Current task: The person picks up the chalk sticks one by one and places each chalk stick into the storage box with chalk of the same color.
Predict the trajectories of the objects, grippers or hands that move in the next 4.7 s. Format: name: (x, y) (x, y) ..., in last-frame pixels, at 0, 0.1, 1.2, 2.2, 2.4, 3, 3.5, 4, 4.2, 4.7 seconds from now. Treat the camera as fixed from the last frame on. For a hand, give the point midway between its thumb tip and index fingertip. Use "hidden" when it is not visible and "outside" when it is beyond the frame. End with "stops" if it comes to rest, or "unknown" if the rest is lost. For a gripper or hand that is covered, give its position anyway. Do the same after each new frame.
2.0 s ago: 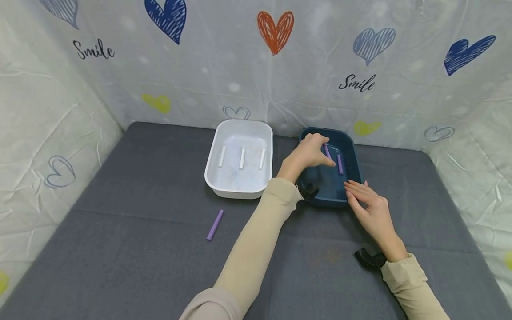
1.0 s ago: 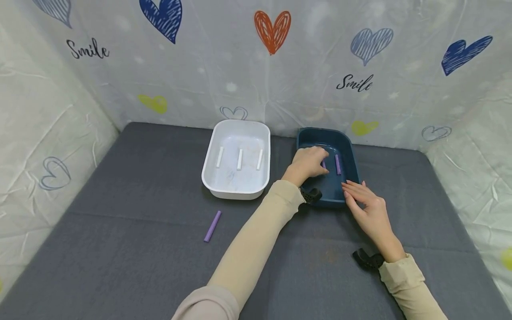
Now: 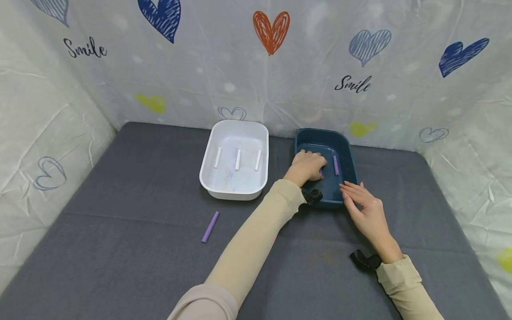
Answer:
left hand: (308, 171) (308, 170) (313, 164) (311, 153) (303, 149) (277, 152) (244, 164) (212, 181) (202, 190) (199, 213)

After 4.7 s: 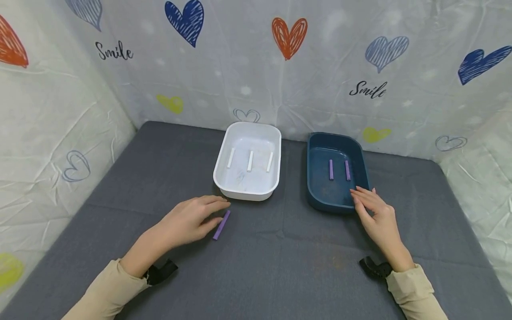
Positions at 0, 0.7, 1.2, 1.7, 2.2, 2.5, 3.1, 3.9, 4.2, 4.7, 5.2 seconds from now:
purple chalk stick: (222, 225) (220, 228) (221, 227) (228, 225) (241, 228) (250, 228) (269, 220) (289, 207) (297, 200) (309, 185) (319, 170)
left hand: (212, 211) (212, 223) (213, 220) (219, 217) (232, 220) (240, 220) (258, 213) (276, 200) (284, 194) (296, 180) (306, 166)

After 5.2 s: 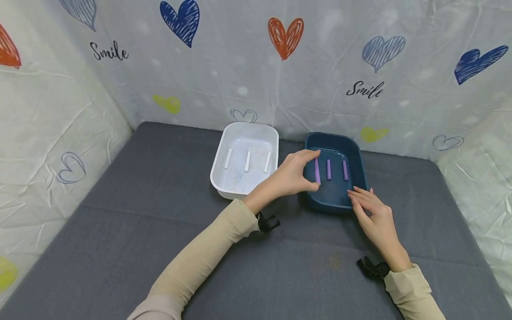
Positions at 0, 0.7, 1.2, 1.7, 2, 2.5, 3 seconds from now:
purple chalk stick: (317, 171) (328, 153) (322, 152) hidden hidden hidden hidden
left hand: (303, 167) (314, 152) (310, 150) (309, 157) (307, 162) (304, 165) (302, 169)

